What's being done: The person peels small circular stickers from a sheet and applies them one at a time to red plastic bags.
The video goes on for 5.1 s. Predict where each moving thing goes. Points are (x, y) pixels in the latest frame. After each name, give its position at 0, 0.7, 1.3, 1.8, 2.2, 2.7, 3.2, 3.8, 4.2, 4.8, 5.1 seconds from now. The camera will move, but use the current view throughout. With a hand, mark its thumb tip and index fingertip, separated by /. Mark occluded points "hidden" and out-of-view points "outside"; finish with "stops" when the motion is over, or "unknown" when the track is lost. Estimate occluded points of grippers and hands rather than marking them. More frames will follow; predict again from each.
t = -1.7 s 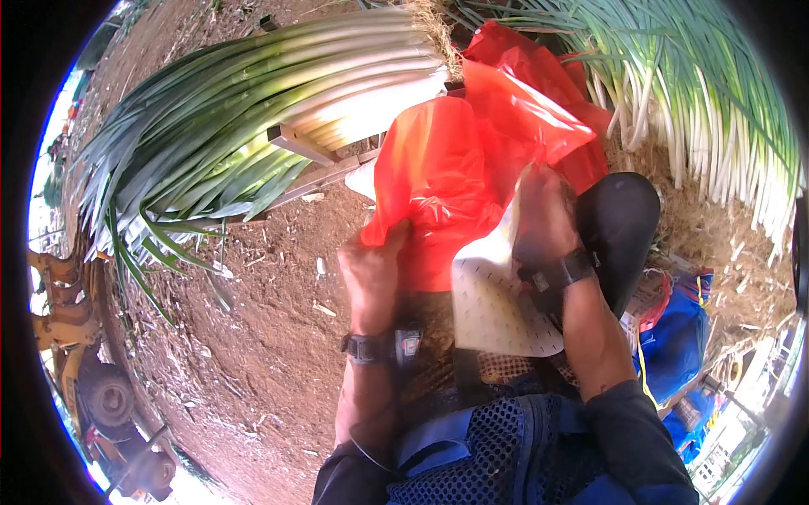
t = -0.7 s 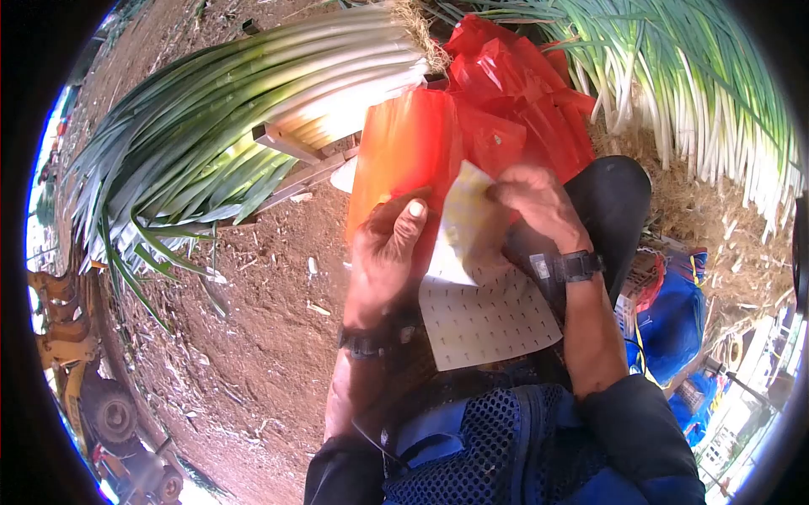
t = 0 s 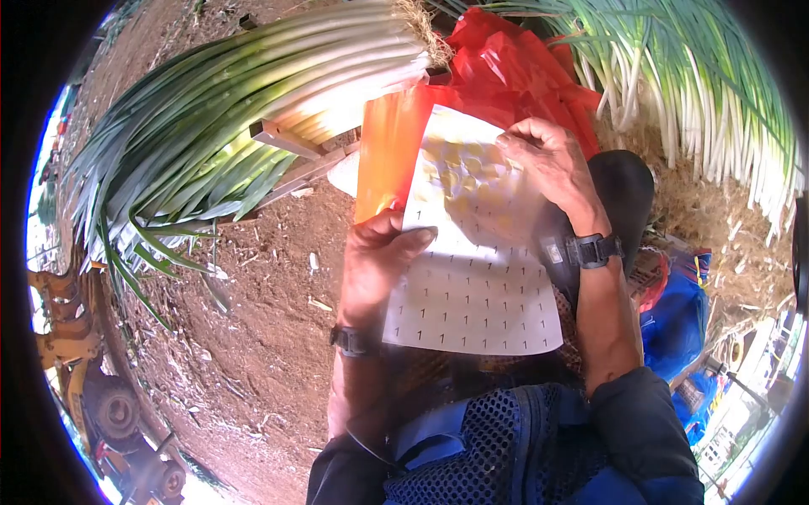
sheet of round numbered stickers: (470, 240) (458, 228) (450, 230) (446, 235) (442, 233) (435, 232) (435, 232) (447, 243) (459, 266) (462, 271) (469, 267)
stack of red plastic bags: (389, 158) (377, 171) (371, 172) (366, 156) (401, 107) (411, 106) (411, 108) (373, 171) (368, 178) (372, 181) (381, 179)
red plastic bag: (392, 151) (378, 165) (372, 167) (403, 112) (406, 107) (417, 105) (417, 107) (378, 159) (383, 163) (387, 170) (404, 164)
small round white sticker: hidden hidden hidden hidden hidden hidden (461, 219) (474, 144) (413, 174) (425, 182) (437, 177)
left hand: (428, 235)/(428, 228) (437, 255)/(435, 240) (419, 250)/(429, 237) (414, 245)/(418, 233) (410, 236)/(409, 213) (408, 238)/(409, 217) (413, 240)/(414, 224) (432, 249)/(443, 224) (437, 260)/(444, 257) (442, 266)/(445, 259) (444, 270)/(450, 256)
right hand: (504, 141)/(505, 142) (484, 118)/(489, 120) (472, 117)/(477, 120) (463, 129)/(476, 116) (484, 183)/(487, 171) (468, 216)/(470, 205) (463, 221)/(468, 221) (480, 143)/(483, 146) (414, 169)/(429, 168) (430, 173)/(444, 165) (442, 155)/(456, 152)

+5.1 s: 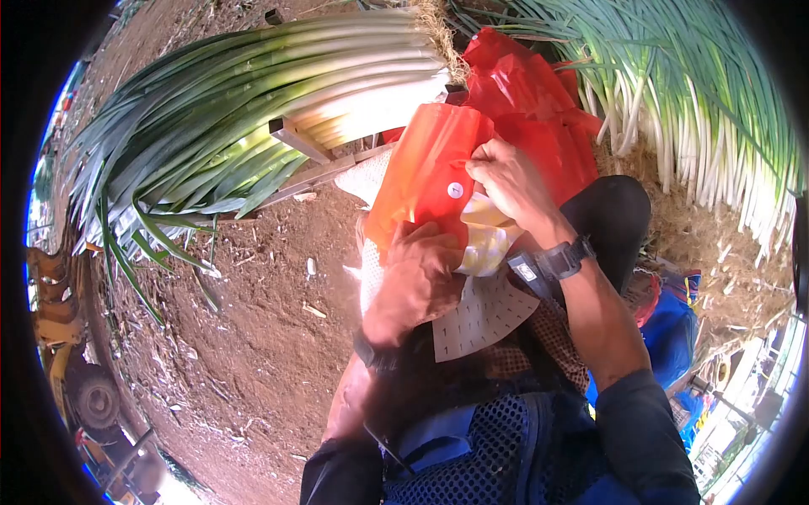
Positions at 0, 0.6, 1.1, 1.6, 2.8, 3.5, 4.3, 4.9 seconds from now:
sheet of round numbered stickers: (482, 278) (482, 273) (482, 245) (464, 229) (464, 226) (458, 231) (455, 250) (391, 290)
stack of red plastic bags: (411, 187) (419, 201) (450, 132) (440, 121) stops
red plastic bag: (430, 174) (442, 126) (533, 156) (555, 155) stops
red plastic bag: hidden hidden (467, 124) (449, 121) stops
small round white sticker: hidden hidden hidden hidden hidden (527, 232) (539, 175) (448, 201)
left hand: (457, 279)/(465, 266) (456, 278)/(463, 270) (464, 256)/(468, 235) (436, 268)/(427, 249) (417, 257)/(416, 240) (409, 238)/(421, 233) (421, 281)/(412, 234) (393, 270)/(377, 223)
right hand: (462, 169)/(474, 167) (497, 149)/(496, 157) (552, 146)/(547, 161) (524, 182)/(511, 181) (539, 189)/(524, 188) (533, 235)/(538, 228) (552, 176)/(547, 174) (454, 200)/(458, 202)

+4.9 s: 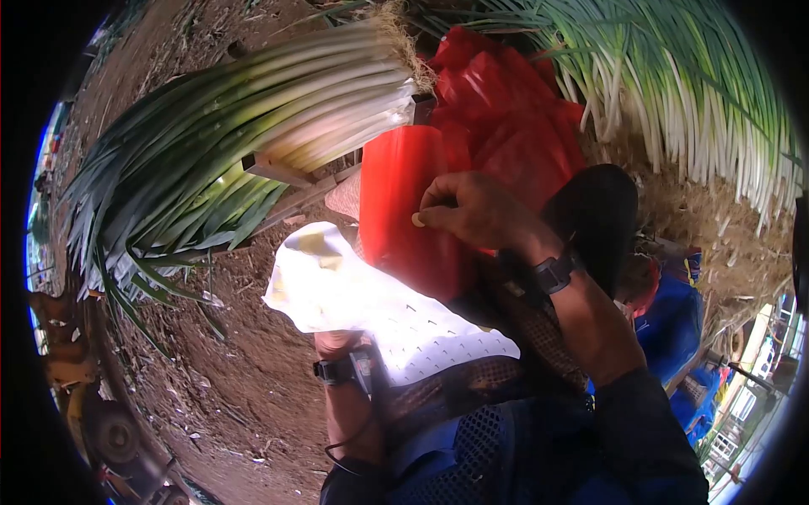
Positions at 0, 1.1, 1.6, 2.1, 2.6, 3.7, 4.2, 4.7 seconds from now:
sheet of round numbered stickers: (377, 311) (337, 306) (347, 379) (431, 337) (440, 329) (494, 279) (457, 266) (469, 261)
stack of red plastic bags: (404, 208) (404, 208) (404, 208) (387, 209) (380, 195) (369, 194) (346, 192) (350, 184)
red plastic bag: (407, 202) (407, 202) (421, 220) (416, 206) (411, 192) (385, 175) (362, 156) (366, 155)
small round white sticker: (418, 220) (425, 217) (428, 207) (417, 193) (417, 193) hidden hidden hidden
left hand: (376, 291)/(356, 246) (319, 311)/(299, 282) (284, 347)/(311, 343) (392, 321)/(392, 283) (401, 322)/(401, 296) (379, 245)/(405, 212) (347, 217)/(360, 210) (365, 214)/(372, 201)
right hand: (423, 219)/(429, 219) (436, 245)/(443, 228) (449, 211)/(443, 216) (421, 218)/(428, 195) (420, 213)/(423, 206) (426, 191)/(419, 195) (424, 210)/(419, 211) (423, 222)/(420, 220)

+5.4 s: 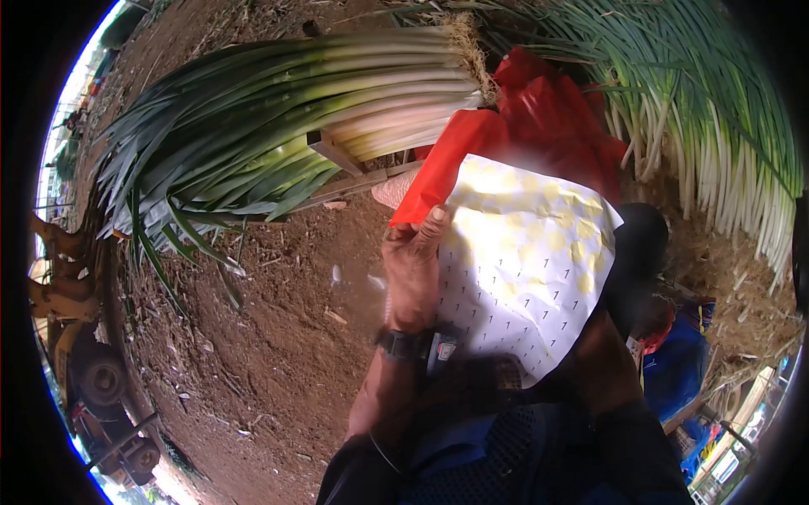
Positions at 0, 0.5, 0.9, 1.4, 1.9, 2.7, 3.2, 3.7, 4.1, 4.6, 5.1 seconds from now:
sheet of round numbered stickers: (522, 263) (545, 267) (546, 265) (461, 317) (500, 269) (484, 253) (482, 248) (478, 255) (477, 255) (475, 257) (477, 262)
stack of red plastic bags: (436, 174) (457, 191) (459, 193) (476, 151) stops
red plastic bag: (453, 149) (499, 129) (562, 140) (582, 170) stops
left hand: (443, 208)/(444, 199) (439, 219)/(434, 230) (426, 241)/(423, 253) (396, 256)/(371, 241) (453, 246)/(451, 238) (462, 256)/(459, 237) (448, 254)/(449, 247) (433, 248)/(445, 244) (435, 249)/(447, 248) (443, 258)/(445, 249) (445, 258)/(443, 254)
right hand: (518, 253)/(514, 245) (526, 215)/(522, 208) (519, 188)/(519, 180) (467, 287)/(465, 268) (524, 261)/(511, 248) (536, 209)/(530, 205) (544, 201)/(533, 200) (539, 219)/(524, 217) (520, 234)/(508, 225) (521, 235)/(527, 191) (519, 237)/(521, 212)

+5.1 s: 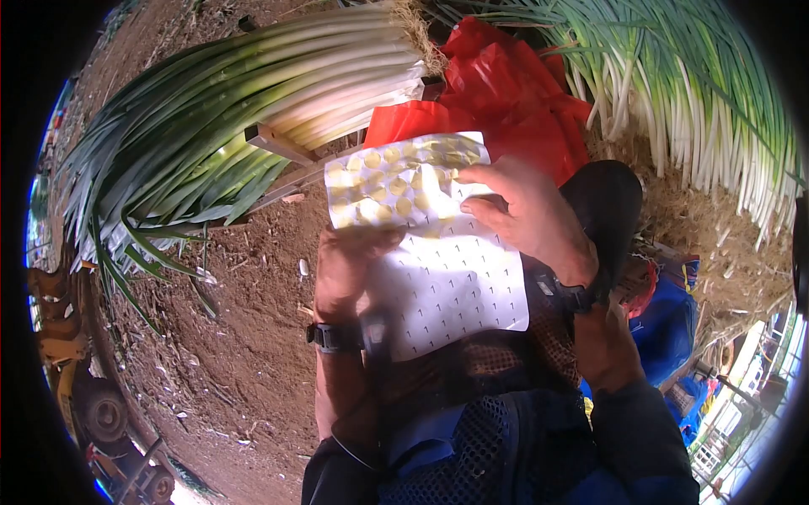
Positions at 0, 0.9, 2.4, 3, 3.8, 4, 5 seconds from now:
sheet of round numbered stickers: (427, 240) (423, 243) (416, 241) (425, 237) (451, 102) (395, 139) (353, 163)
left hand: (393, 240)/(393, 235) (388, 233)/(391, 226) (384, 241)/(385, 223) (379, 234)/(381, 225) (345, 240)/(384, 210) (348, 245)/(378, 192) (364, 221)/(360, 197)
right hand: (471, 207)/(469, 179) (456, 213)/(453, 199) (445, 209)/(441, 204) (458, 187)/(459, 184) (504, 144)/(498, 133) (432, 198)/(420, 191) (419, 202)/(419, 200)

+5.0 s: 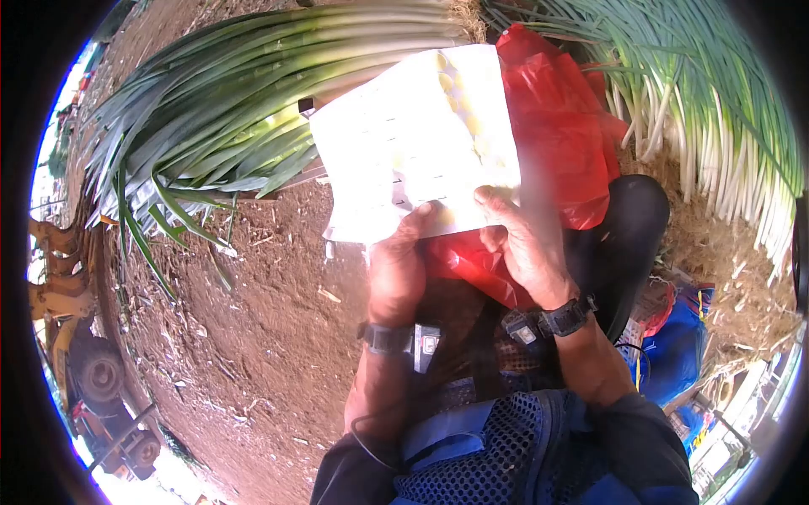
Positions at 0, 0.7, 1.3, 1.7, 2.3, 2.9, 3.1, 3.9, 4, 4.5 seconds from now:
sheet of round numbered stickers: (418, 146) (434, 162) (423, 160) (439, 165) (434, 172) (423, 163) (417, 157) (457, 175) (456, 176) (398, 149)
small round white sticker: hidden hidden hidden hidden (457, 227) (527, 169) (500, 181) (489, 187) (488, 188) (482, 192)
left hand: (424, 205)/(420, 182) (428, 214)/(430, 199) (426, 215)/(424, 201) (431, 213)/(434, 201) (430, 220)/(428, 198) (428, 220)/(426, 194) (414, 212)/(418, 189) (412, 217)/(419, 197) (407, 210)/(420, 193) (375, 199)/(388, 173)
right hand: (480, 194)/(477, 192) (463, 196)/(457, 196) (475, 196)/(500, 192) (464, 221)/(468, 208) (462, 219)/(467, 213) (533, 170)/(531, 170) (509, 187)/(515, 180) (499, 188)/(489, 196) (492, 194)/(486, 202) (482, 244)/(500, 217)

